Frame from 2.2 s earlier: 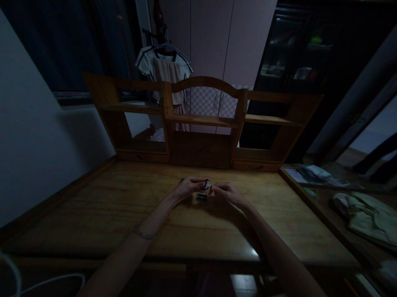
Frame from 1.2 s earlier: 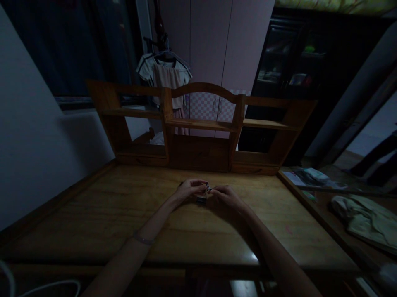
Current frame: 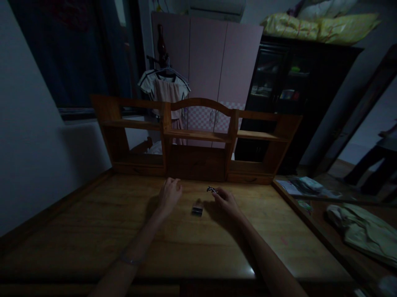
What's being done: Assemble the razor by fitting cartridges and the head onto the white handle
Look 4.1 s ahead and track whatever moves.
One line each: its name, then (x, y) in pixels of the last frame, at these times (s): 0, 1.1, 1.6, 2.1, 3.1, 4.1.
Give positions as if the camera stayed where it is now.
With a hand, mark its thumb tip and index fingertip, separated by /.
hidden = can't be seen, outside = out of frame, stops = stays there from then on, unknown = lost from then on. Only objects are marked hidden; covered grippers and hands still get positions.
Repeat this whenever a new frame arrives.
black and silver razor handle: (216, 194) (227, 193) (279, 214) (289, 221) (290, 224) (283, 218)
small black razor head: (210, 190) (220, 187) (269, 204) (278, 212) (279, 214) (274, 211)
long white handle with dark tip: hidden (194, 218) (194, 216) (193, 215) (193, 217) (261, 227)
pair of dark cartridges: (197, 211) (197, 211) (198, 212) (198, 213) (200, 215) (268, 225)
left hand: (182, 186)/(181, 182) (200, 208)/(194, 212) (198, 206)/(196, 205) (202, 215)/(199, 202) (201, 219)/(200, 210) (276, 230)/(264, 215)
right hand: (215, 193)/(213, 195) (225, 191)/(225, 194) (275, 212)/(276, 217) (289, 222)/(285, 226) (288, 224)/(285, 225) (279, 216)/(279, 217)

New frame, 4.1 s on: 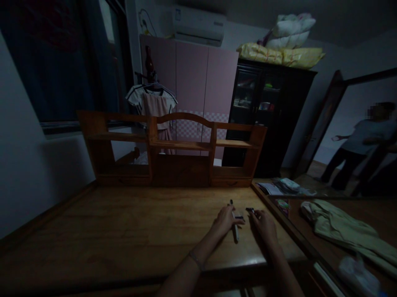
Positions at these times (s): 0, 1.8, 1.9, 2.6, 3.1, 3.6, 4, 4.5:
black and silver razor handle: (255, 214) hidden (249, 223) hidden hidden hidden hidden (199, 202)
long white handle with dark tip: (234, 223) (227, 222) (227, 222) (221, 222) (178, 219) (172, 221) (169, 220) (165, 220)
pair of dark cartridges: (239, 219) (233, 220) (233, 220) (226, 220) (185, 221) (177, 218) stops
left hand: (246, 224)/(239, 212) (162, 228)/(166, 230) (161, 228)/(166, 229) (162, 228)/(167, 229) (162, 229)/(166, 233) (162, 228)/(166, 232) (173, 234)/(178, 231) (168, 232)/(172, 232)

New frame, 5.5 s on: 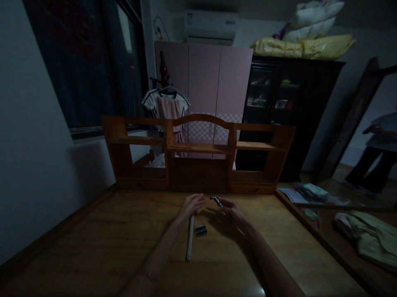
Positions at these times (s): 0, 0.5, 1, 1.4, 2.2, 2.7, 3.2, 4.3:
left hand: (204, 195)/(205, 197) (209, 201)/(212, 201) (210, 204)/(213, 204) stops
right hand: (220, 209)/(216, 198) (219, 213)/(214, 202) (219, 208)/(217, 208) (219, 209)/(218, 210) (219, 211)/(218, 210) (219, 211)/(218, 215) stops

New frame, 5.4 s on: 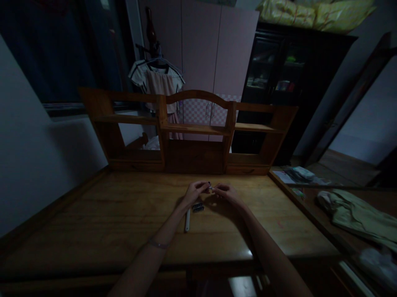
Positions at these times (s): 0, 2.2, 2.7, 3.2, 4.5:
black and silver razor handle: (215, 190) (218, 192) (218, 192) (218, 192) (222, 189)
right hand: (214, 190)/(214, 193) (216, 188)/(216, 195) (217, 189)/(216, 193) (217, 189)/(218, 195) (221, 184)/(220, 192)

